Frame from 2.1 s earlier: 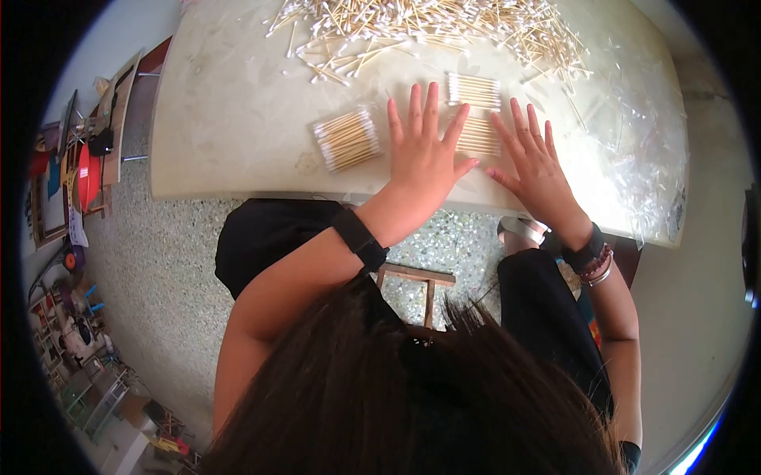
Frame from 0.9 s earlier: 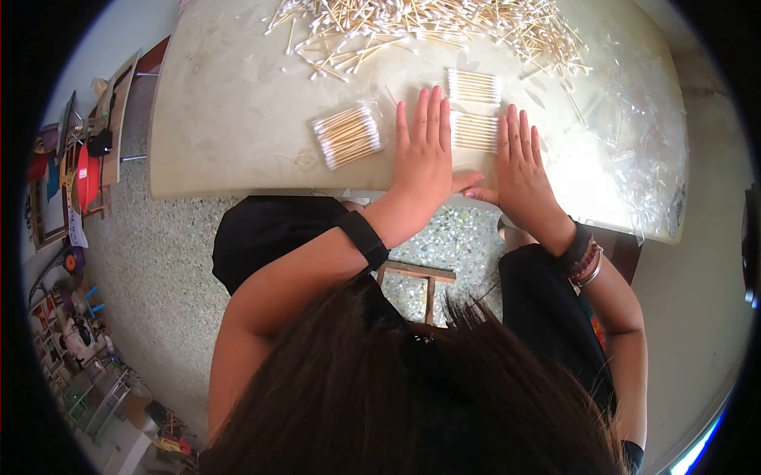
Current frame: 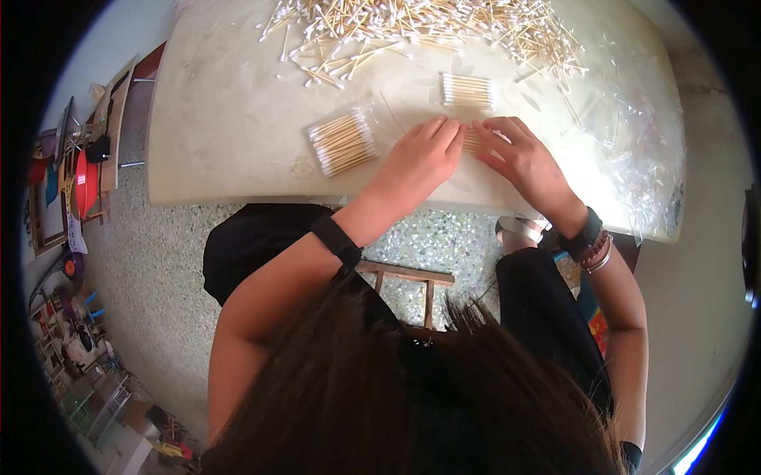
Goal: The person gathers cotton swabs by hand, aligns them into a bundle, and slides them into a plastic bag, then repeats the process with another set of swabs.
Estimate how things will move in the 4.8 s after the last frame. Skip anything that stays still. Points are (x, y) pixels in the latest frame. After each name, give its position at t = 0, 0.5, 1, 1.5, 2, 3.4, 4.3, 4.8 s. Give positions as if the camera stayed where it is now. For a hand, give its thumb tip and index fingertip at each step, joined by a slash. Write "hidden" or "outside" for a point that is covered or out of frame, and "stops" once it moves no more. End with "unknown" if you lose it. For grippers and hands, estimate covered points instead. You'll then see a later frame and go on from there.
bundle of wooden cotton swabs: (471, 138) (470, 136) (472, 141) (471, 139) (472, 138) (480, 150) (478, 139) (490, 119)
left hand: (441, 155)/(458, 127) (441, 156)/(460, 126) (447, 156)/(462, 132) (448, 154)/(461, 132) (446, 155)/(462, 130) (466, 139)/(456, 134) (470, 101)/(447, 138) (497, 128)/(468, 110)
right hand: (486, 157)/(478, 126) (484, 153)/(481, 132) (485, 153)/(479, 140) (480, 153)/(480, 140) (489, 147)/(486, 137) (469, 125)/(498, 181) (471, 108)/(484, 157) (497, 91)/(484, 149)

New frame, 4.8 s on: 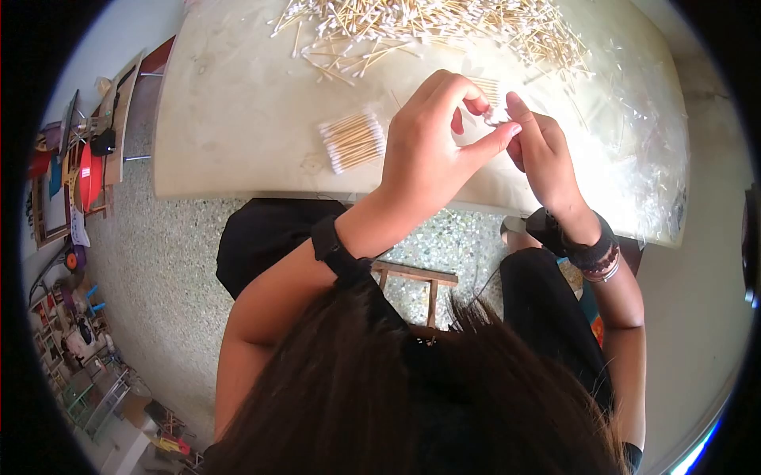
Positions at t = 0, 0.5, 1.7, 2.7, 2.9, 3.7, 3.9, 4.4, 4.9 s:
bundle of wooden cotton swabs: (501, 120) (507, 124) (517, 145) (508, 148) (514, 168) (530, 139) (527, 136) (523, 133) (496, 147)
left hand: (507, 128)/(480, 110) (511, 138)/(488, 124) (509, 143)/(509, 130) (502, 122)/(481, 149) (501, 143)/(476, 147) (501, 140)/(509, 129) (498, 141)/(512, 130) (508, 128)/(504, 123) (481, 116)/(470, 159)
right hand: (508, 92)/(494, 149) (518, 87)/(513, 147) (511, 102)/(517, 167) (503, 108)/(512, 167) (494, 127)/(520, 186) (541, 108)/(535, 152) (541, 111)/(534, 142) (538, 113)/(537, 136) (506, 131)/(519, 139)

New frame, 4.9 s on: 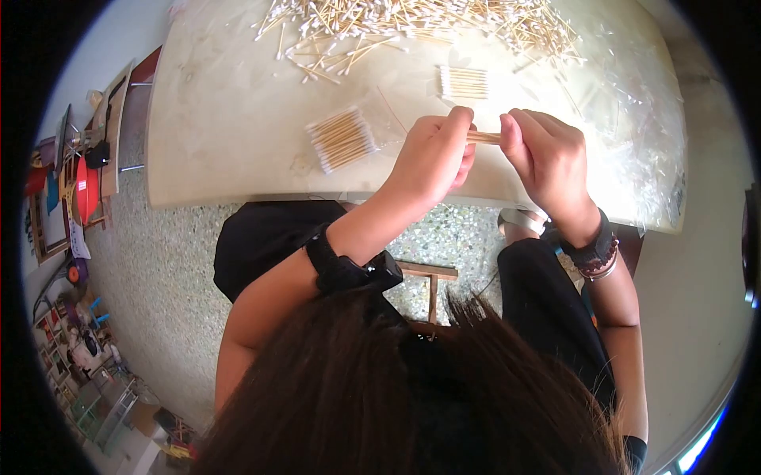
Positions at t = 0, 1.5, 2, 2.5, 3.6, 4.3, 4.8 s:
bundle of wooden cotton swabs: (484, 138) (496, 121) (498, 153) (492, 129) (475, 140) (471, 144) (473, 136)
left hand: (468, 106)/(458, 152) (490, 108)/(472, 122) (496, 131)/(474, 130) (485, 111)/(475, 135) (460, 173)/(466, 123) (466, 175)/(461, 119) (471, 172)/(461, 111)
right hand: (493, 121)/(507, 129) (505, 99)/(514, 151) (486, 125)/(520, 174) (497, 110)/(495, 138) (479, 174)/(483, 123) (470, 171)/(479, 119) (467, 159)/(479, 105)

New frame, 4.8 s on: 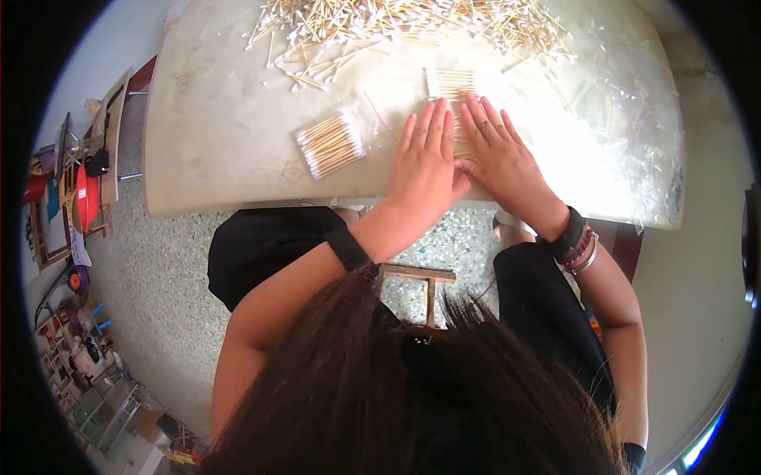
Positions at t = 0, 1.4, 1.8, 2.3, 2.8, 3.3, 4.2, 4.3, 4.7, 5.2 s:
left hand: (460, 174)/(449, 114) (460, 182)/(451, 126) (461, 179)/(451, 124) (466, 177)/(454, 121) (472, 174)/(460, 117) (456, 166)/(440, 108) (440, 166)/(424, 107) (443, 166)/(445, 116) (435, 163)/(455, 131) (438, 160)/(455, 137)
right hand: (456, 161)/(466, 107) (461, 182)/(467, 120) (464, 175)/(468, 110) (464, 169)/(465, 105) (470, 173)/(465, 113) (491, 166)/(497, 111) (481, 172)/(487, 118) (477, 167)/(475, 119) (478, 161)/(465, 129) (479, 160)/(471, 140)

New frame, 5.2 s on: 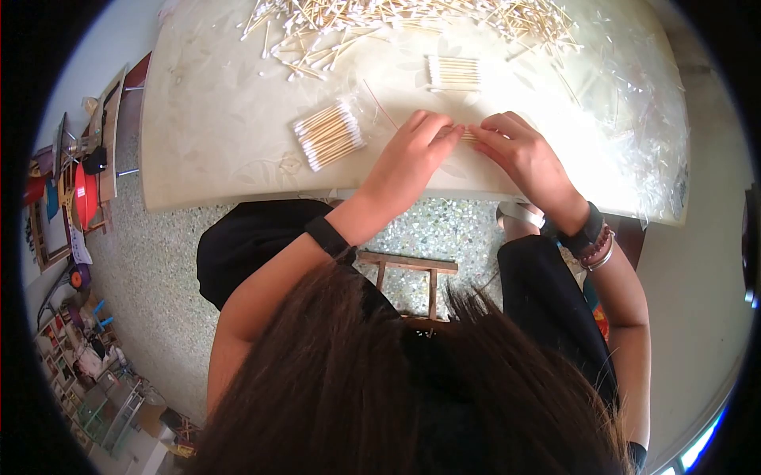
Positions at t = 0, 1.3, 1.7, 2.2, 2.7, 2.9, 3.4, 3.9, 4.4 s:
bundle of wooden cotton swabs: (467, 133) (466, 139) (468, 138) (459, 138) (466, 146) (458, 126) (433, 140) (457, 145) (467, 127)
clear plastic bag of cotton swabs: (331, 134) hidden hidden hidden hidden hidden hidden (319, 137) (381, 127)
left hand: (441, 150)/(459, 126) (442, 159)/(462, 132) (443, 160)/(460, 134) (444, 158)/(455, 138) (451, 129)/(429, 137) (444, 100)/(429, 142) (391, 53)/(399, 111) (410, 100)/(390, 89) (433, 138)/(418, 107)
right hand: (483, 151)/(476, 130) (483, 150)/(481, 140) (483, 146)/(479, 133) (463, 135)/(475, 135) (455, 117)/(489, 173) (459, 94)/(484, 143) (431, 108)/(460, 164) (448, 122)/(479, 164) (464, 103)/(482, 151)

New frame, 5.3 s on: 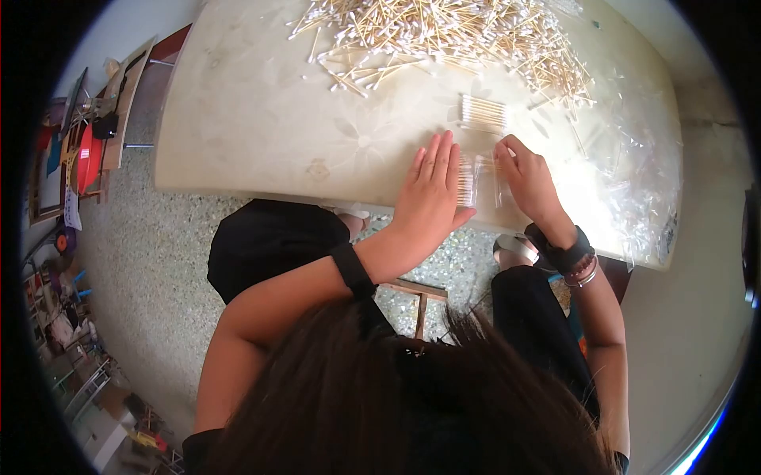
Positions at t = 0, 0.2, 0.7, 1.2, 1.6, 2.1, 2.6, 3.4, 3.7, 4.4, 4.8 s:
left hand: (469, 210)/(454, 147) (470, 214)/(454, 148) (478, 205)/(470, 146) unknown
right hand: (499, 147)/(499, 153) (495, 145)/(495, 149) (499, 144)/(492, 143) (489, 146)/(485, 137) (502, 160)/(497, 145) (507, 166)/(500, 160) (504, 163)/(499, 160) (489, 160)/(492, 163) (501, 169)/(500, 157) (503, 167)/(497, 153) (503, 172)/(501, 164)

